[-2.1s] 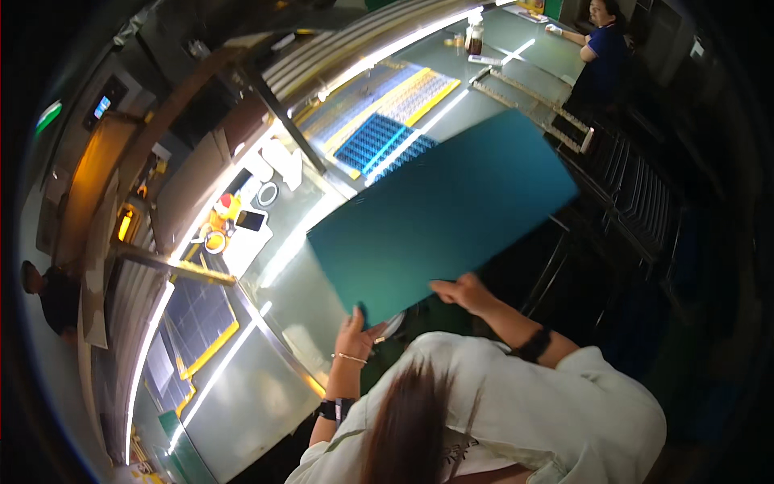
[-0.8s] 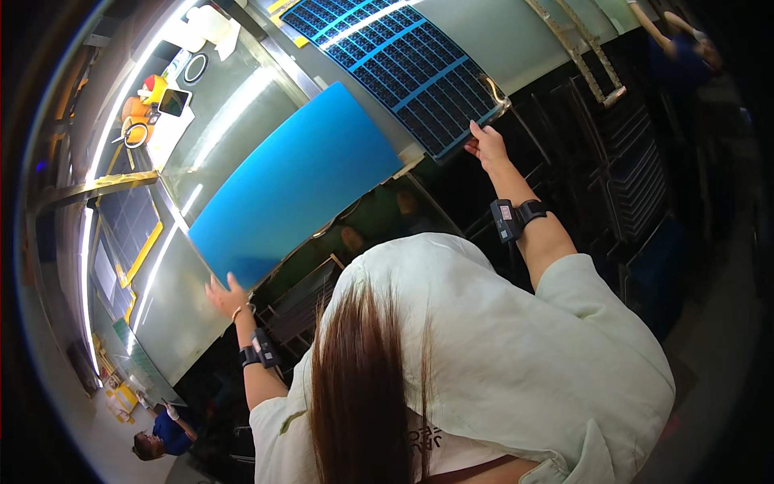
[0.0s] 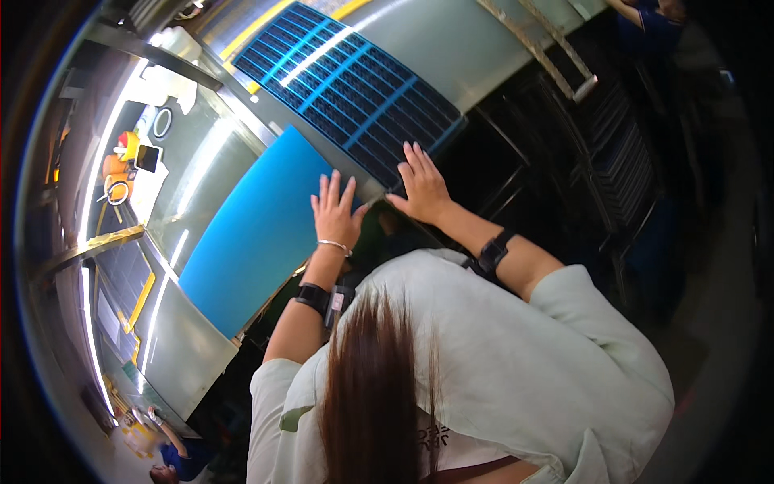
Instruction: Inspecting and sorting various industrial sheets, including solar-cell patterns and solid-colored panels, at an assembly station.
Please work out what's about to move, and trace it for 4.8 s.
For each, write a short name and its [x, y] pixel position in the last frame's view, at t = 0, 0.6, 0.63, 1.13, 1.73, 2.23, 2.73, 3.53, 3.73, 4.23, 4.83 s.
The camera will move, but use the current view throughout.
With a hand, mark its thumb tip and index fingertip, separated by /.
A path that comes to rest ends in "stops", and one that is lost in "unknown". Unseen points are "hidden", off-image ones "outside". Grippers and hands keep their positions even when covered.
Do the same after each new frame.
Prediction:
blue rectangular panel: [351, 87] [301, 111] [297, 115] [362, 69] [327, 126] [360, 89] [349, 85] stops
black grid-patterned film: hidden hidden hidden hidden [352, 106] [300, 37] [384, 161] [257, 237] [260, 238] [264, 240] [260, 247]
black stripe-patterned film: [351, 87] [118, 263] [90, 346] hidden hidden hidden hidden hidden hidden hidden hidden
left hand: [362, 208]/[353, 180] [395, 191]/[401, 201] [399, 189]/[405, 200] [357, 133]/[395, 129] [348, 149]/[381, 155] [388, 133]/[404, 147] [327, 121]/[333, 132] [221, 327]/[222, 328] [224, 326]/[224, 326] [228, 333]/[227, 334] [225, 338]/[225, 338]
right hand: [394, 195]/[405, 169] [447, 123]/[440, 124] [454, 118]/[446, 118] [517, 129]/[513, 114] [428, 152]/[425, 156] [490, 119]/[482, 107] [504, 194]/[495, 175] [361, 189]/[362, 186] [364, 187]/[368, 183] [367, 192]/[376, 189] [366, 194]/[374, 192]

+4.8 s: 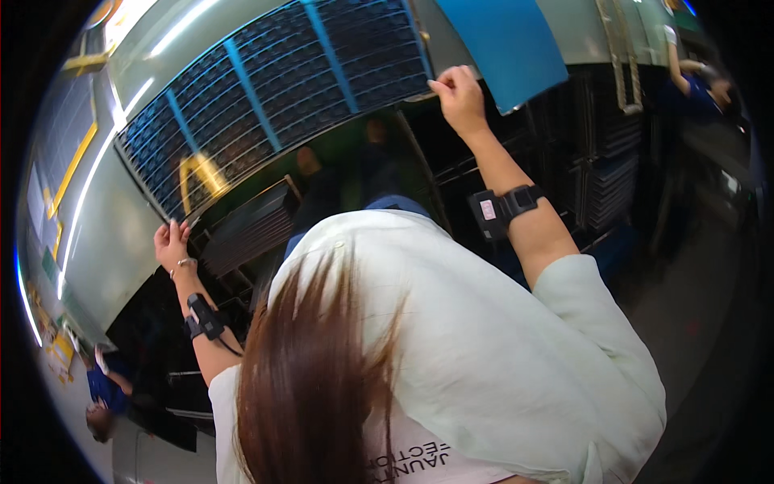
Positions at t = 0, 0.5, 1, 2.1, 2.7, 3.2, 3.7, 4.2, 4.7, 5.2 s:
blue rectangular panel: [269, 99] [269, 99] [269, 99] [269, 99] [269, 99] [265, 123] [269, 80] stops
blue rectangular panel: [505, 34] [505, 34] [505, 34] [505, 34] [505, 34] [505, 34] [505, 34] outside [625, 80] [520, 21]
black grid-patterned film: [266, 97] [264, 92] [270, 85] [265, 92] [265, 92] [267, 122] hidden hidden hidden hidden
left hand: [170, 220]/[169, 220] [182, 213]/[180, 221] [183, 209]/[177, 215] [159, 130]/[139, 127] [185, 130]/[149, 133] [210, 216]/[204, 199] [227, 154]/[189, 109] [263, 158]/[226, 126] outside/[461, 17] [436, 52]/[458, 67]
right hand: [435, 83]/[445, 86] [450, 83]/[459, 87] [454, 83]/[464, 85] outside [427, 133]/[443, 85] [421, 102]/[398, 87] outside [542, 79]/[535, 86] [613, 157]/[619, 140] [456, 174]/[479, 139]

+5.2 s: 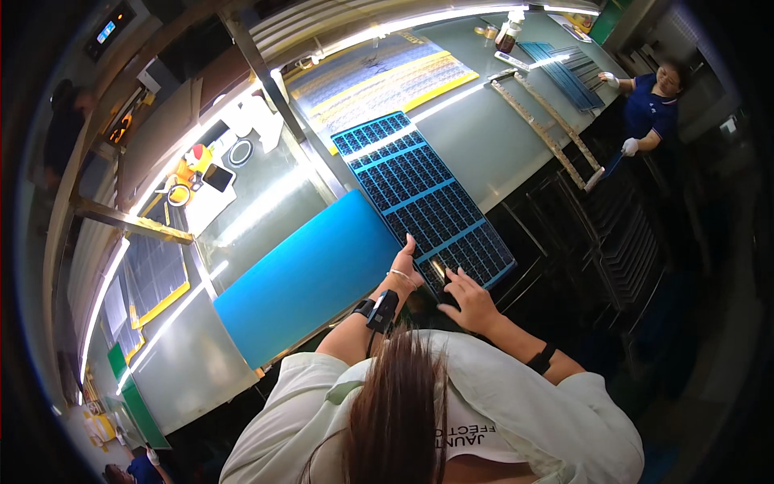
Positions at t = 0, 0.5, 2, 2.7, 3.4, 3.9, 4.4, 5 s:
blue rectangular panel: [421, 200] [413, 203] [427, 162] [458, 191] stops
black stripe-patterned film: [421, 200] [413, 203] [478, 146] [337, 231] [305, 277] stops
left hand: [408, 235]/[428, 239] [406, 235]/[421, 242] [423, 184]/[422, 212] [271, 286]/[268, 287] [241, 360]/[238, 360] [245, 366]/[241, 367] stops
right hand: [439, 317]/[448, 287] [444, 309]/[448, 284] [538, 155]/[536, 150] [495, 217]/[522, 181] [407, 250]/[413, 250] [412, 256]/[420, 255] stops

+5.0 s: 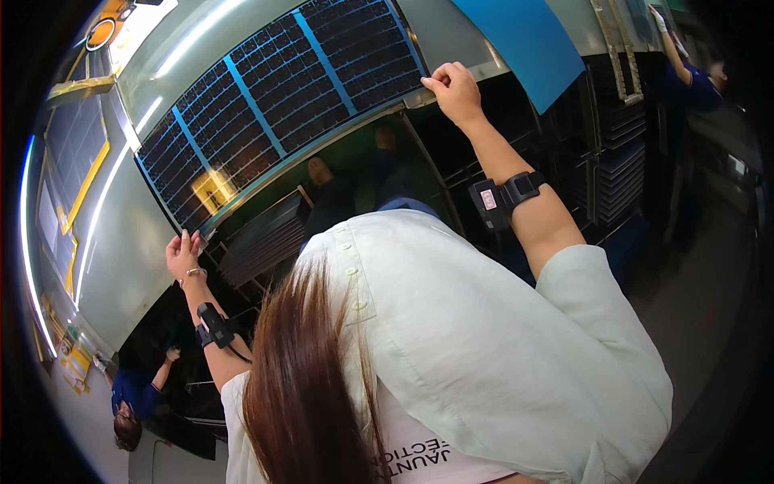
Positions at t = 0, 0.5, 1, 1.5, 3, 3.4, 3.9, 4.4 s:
blue rectangular panel: [271, 105] [271, 105] [271, 105] [271, 105] [271, 105] [271, 105] [271, 105] [295, 138]
black stripe-patterned film: [269, 100] [268, 103] [267, 102] [267, 103] [260, 106] [260, 106] [260, 106] [293, 140]
left hand: [183, 232]/[180, 235] [184, 233]/[181, 235] [186, 234]/[183, 236] [187, 233]/[185, 236] [190, 200]/[171, 189] [165, 150]/[144, 146] [168, 159]/[144, 157] [205, 251]/[199, 272]
right hand: [425, 81]/[437, 84] [424, 79]/[434, 82] [426, 81]/[440, 84] [427, 80]/[440, 84] [381, 6]/outside [382, 3]/outside [427, 93]/[422, 64] [427, 123]/[431, 125]

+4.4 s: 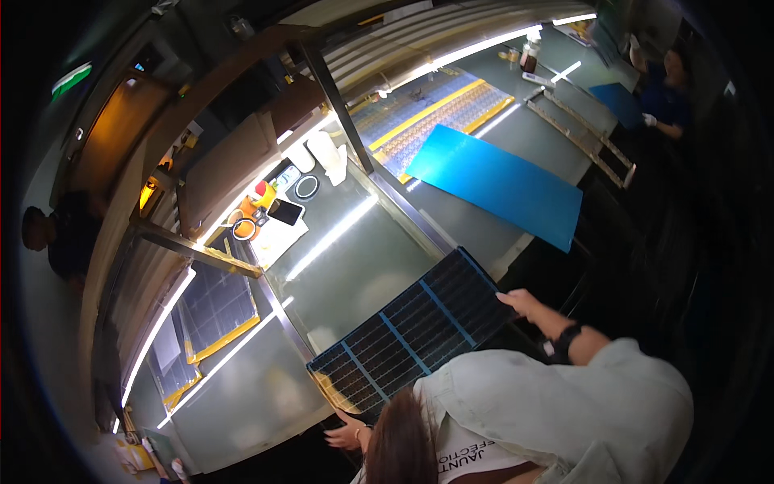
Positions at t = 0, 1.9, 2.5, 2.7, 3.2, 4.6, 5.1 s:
blue rectangular panel: [496, 181] [483, 223] [512, 239] [569, 250] [599, 321] [517, 283] [522, 270]
left hand: [336, 416]/[328, 432] [416, 327]/[410, 329] [392, 301]/[349, 279] [389, 295]/[345, 273] [390, 294]/[346, 272] [387, 304]/[344, 279] [383, 307]/[340, 281]
right hand: [497, 298]/[501, 300] [552, 243]/[565, 232] [565, 257]/[559, 260] [605, 288]/[599, 291] [596, 325]/[591, 333] [522, 275]/[521, 284] [519, 271]/[519, 278]

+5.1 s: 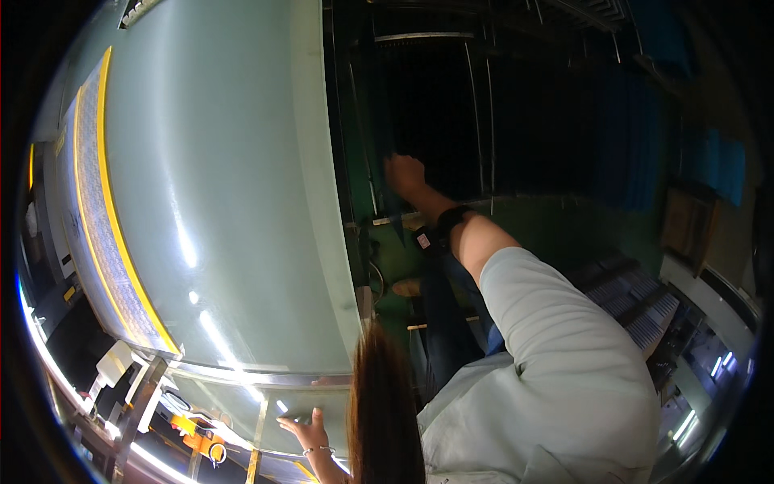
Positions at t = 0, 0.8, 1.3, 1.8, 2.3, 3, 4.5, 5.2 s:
blue rectangular panel: [385, 133] [369, 124] [368, 122] hidden hidden hidden hidden hidden
right hand: [383, 164]/[392, 169] [370, 151]/[381, 139] [369, 167]/[371, 133] [389, 227]/[391, 222] [471, 325]/[469, 322] [441, 178]/[439, 179] [616, 170]/[619, 163] [605, 160]/[611, 157]

